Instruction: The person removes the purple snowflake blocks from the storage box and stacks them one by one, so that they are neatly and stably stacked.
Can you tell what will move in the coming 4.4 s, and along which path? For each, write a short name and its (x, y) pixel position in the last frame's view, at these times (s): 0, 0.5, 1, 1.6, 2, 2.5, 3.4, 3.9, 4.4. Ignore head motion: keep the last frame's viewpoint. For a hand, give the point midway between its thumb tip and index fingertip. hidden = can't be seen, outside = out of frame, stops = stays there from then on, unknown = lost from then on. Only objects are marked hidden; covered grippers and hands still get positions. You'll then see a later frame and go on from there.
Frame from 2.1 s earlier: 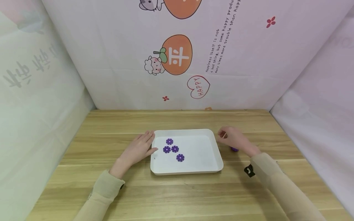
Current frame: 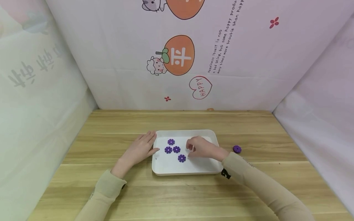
purple snowflake block: (182, 158) (182, 158) (181, 158) (182, 158) (182, 158) (185, 156) (203, 146) (214, 142) (222, 141)
right hand: (192, 153) (187, 158) (186, 159) (186, 159) (187, 159) (190, 158) (208, 148) (218, 144) (227, 143)

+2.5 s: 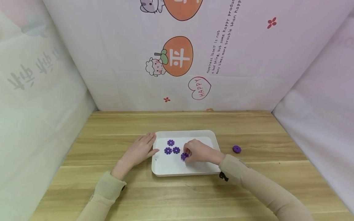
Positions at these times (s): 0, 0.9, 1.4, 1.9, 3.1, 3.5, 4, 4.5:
purple snowflake block: (184, 157) (203, 146) (213, 142) (222, 141) (235, 147) stops
right hand: (189, 158) (208, 149) (218, 145) (226, 143) (240, 148) stops

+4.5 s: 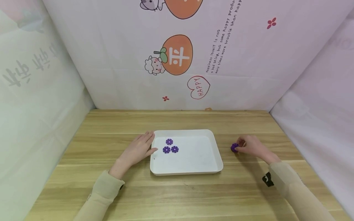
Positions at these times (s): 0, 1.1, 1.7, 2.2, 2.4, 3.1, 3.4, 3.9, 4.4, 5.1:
right hand: (240, 148) (240, 149) (236, 142) (222, 137) (217, 137) (202, 138) (196, 139) (189, 142) (183, 146) (178, 149)

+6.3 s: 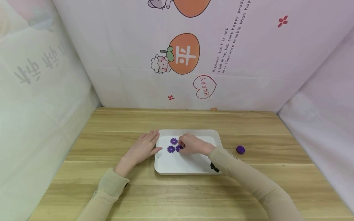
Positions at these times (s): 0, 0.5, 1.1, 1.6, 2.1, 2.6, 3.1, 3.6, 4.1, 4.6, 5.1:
purple snowflake block: (179, 149) (180, 149) (187, 147) (197, 143) (208, 141) (218, 141) (227, 142) (234, 144) (240, 147) stops
right hand: (183, 149) (184, 150) (191, 148) (202, 144) (213, 144) (222, 144) (232, 144) (239, 146) (245, 149) stops

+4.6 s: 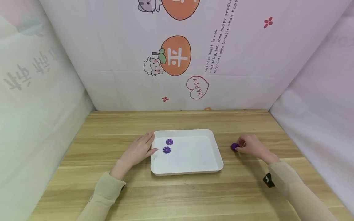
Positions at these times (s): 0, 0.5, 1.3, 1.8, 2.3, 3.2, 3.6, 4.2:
right hand: (240, 148) (239, 147) (235, 142) (222, 137) (207, 136) (188, 134) (182, 137) (176, 142)

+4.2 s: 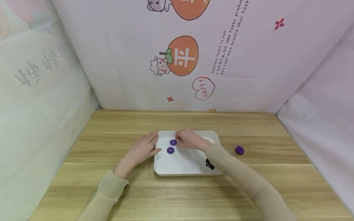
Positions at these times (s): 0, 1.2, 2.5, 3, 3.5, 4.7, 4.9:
purple snowflake block: (173, 142) (173, 142) (184, 143) (194, 141) (204, 140) (228, 142) (233, 143)
right hand: (180, 143) (177, 144) (187, 146) (198, 143) (208, 141) (233, 144) (238, 145)

